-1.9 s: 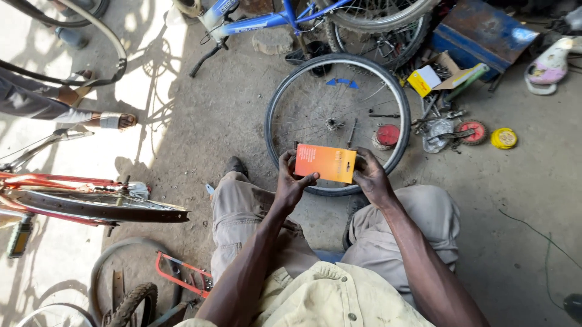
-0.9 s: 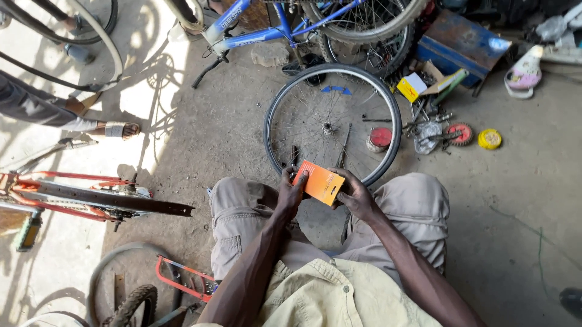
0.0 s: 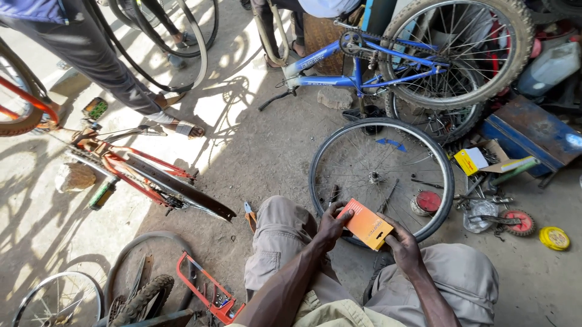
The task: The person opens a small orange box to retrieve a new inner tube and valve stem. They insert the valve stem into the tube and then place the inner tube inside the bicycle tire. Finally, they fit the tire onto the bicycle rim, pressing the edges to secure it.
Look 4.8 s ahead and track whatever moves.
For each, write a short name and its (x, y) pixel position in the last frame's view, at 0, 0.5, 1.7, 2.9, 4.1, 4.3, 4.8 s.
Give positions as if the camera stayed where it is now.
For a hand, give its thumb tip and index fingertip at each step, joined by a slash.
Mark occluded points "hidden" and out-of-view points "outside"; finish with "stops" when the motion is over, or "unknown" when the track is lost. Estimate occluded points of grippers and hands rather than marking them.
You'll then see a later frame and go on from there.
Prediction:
small orange box: (366, 224) (367, 217) (350, 206) (368, 215) (356, 203) (359, 206) (368, 221)
left hand: (351, 210)/(350, 204) (349, 210)/(349, 203) (351, 203)/(322, 183) (364, 218)/(340, 197) (353, 207)/(333, 186) (356, 214)/(338, 187) (350, 224)/(349, 188)
right hand: (385, 235)/(380, 217) (395, 221)/(395, 213) (380, 222)/(371, 215) (390, 227)/(387, 219) (395, 223)/(393, 220) (389, 221)/(388, 216) (387, 234)/(385, 231)

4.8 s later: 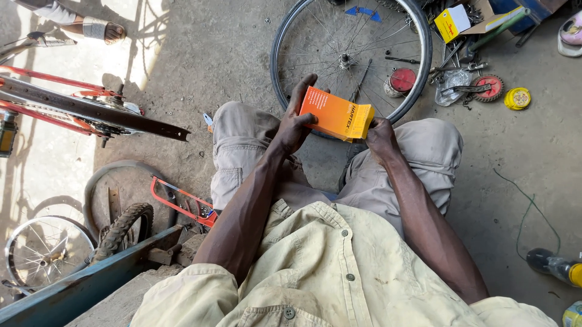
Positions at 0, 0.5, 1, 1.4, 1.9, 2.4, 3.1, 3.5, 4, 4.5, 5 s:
small orange box: (336, 115) (336, 118) (288, 94) (300, 136) (320, 162) stops
black inner tube with valve: hidden hidden (378, 96) (371, 101) (351, 107) (335, 114) (331, 120) (336, 127) (322, 111) (336, 105) (348, 94)
black rubber band: hidden hidden hidden (375, 97) (353, 103) (342, 107) hidden hidden hidden hidden hidden
left hand: (316, 123)/(311, 78) (333, 139)/(323, 93) (299, 109)/(274, 87) (308, 140)/(289, 117) (317, 145)/(303, 123) (326, 115)/(327, 113) (335, 130)/(323, 114) (334, 130)/(331, 111) (315, 111)/(315, 103) (298, 107)/(303, 100) (298, 108)/(301, 99)
right hand: (357, 126)/(354, 124) (368, 123)/(364, 113) (402, 107)/(407, 108) (396, 101)/(400, 99) (374, 103)/(378, 99) (360, 111)/(363, 109) (336, 126)/(340, 125) (372, 108)/(372, 107) (351, 107)/(343, 111) (350, 109)/(350, 106) (360, 104)/(359, 102)

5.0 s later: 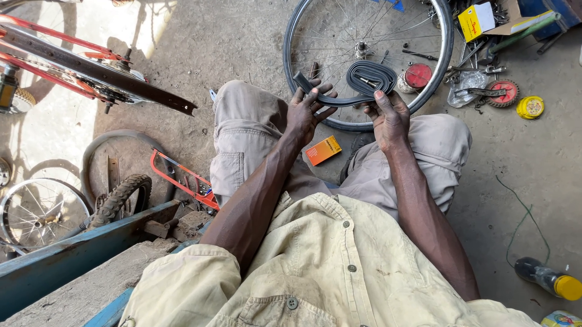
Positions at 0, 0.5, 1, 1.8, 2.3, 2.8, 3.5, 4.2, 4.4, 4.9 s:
black inner tube with valve: (367, 82) (349, 91) (335, 82) (338, 105) (338, 92) (370, 93) (343, 83) (309, 64) (318, 76) (366, 30)
left hand: (313, 92)/(317, 82) (341, 104)/(338, 93) (324, 85)/(323, 84) (350, 112)/(342, 91) (332, 90)/(326, 80) (349, 118)/(342, 115) (341, 86)/(341, 77) (308, 64)/(311, 62) (320, 77)/(320, 75) (353, 34)/(357, 39)
right hand: (379, 94)/(378, 91) (363, 101)/(358, 96) (387, 98)/(384, 93) (361, 114)/(356, 110) (363, 106)/(358, 107) (374, 104)/(379, 102) (373, 97)/(367, 91) (343, 144)/(344, 141) (349, 124)/(348, 123) (383, 26)/(379, 33)

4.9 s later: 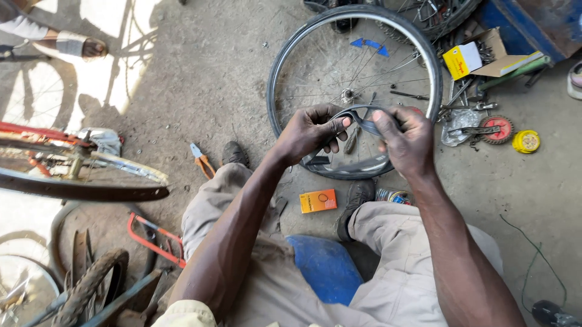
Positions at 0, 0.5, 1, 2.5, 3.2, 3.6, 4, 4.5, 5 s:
black inner tube with valve: (356, 118) (354, 115) (333, 105) (339, 127) (324, 96) (325, 96) (324, 99) (325, 100) (323, 112)
left hand: (342, 123)/(346, 124) (351, 117)/(358, 119) (329, 100)/(329, 96) (340, 106)/(348, 118) (335, 99)/(333, 106) (336, 101)/(337, 105) (336, 102)/(337, 107) (335, 102)/(336, 106) (332, 104)/(337, 115)
right hand: (376, 116)/(371, 121) (367, 102)/(368, 98) (341, 118)/(346, 116) (349, 102)/(349, 96) (358, 93)/(353, 99) (357, 92)/(355, 97) (356, 96)/(354, 98) (356, 97)/(354, 98) (354, 104)/(353, 101)

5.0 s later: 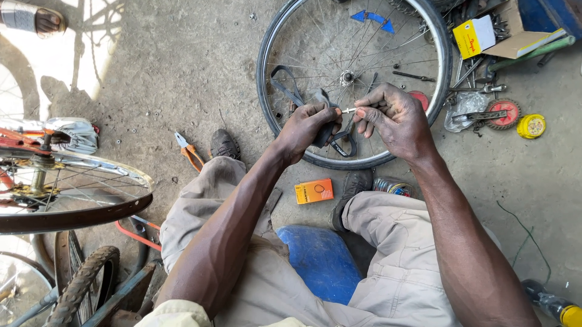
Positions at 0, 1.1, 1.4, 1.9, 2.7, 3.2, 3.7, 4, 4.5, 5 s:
black inner tube with valve: (324, 116) (328, 93) (330, 91) (332, 89) (332, 85) (332, 82) stops
left hand: (335, 106)/(340, 117) (341, 101)/(340, 101) (343, 101)/(340, 101) (347, 105)/(343, 95) (345, 100)/(342, 84) (344, 97)/(342, 79) stops
right hand: (362, 109)/(361, 105) (355, 98)/(351, 100) (357, 96)/(349, 100) (353, 97)/(348, 106) (359, 91)/(353, 97) (357, 92)/(353, 96) (357, 93)/(353, 100) (357, 95)/(352, 97) stops

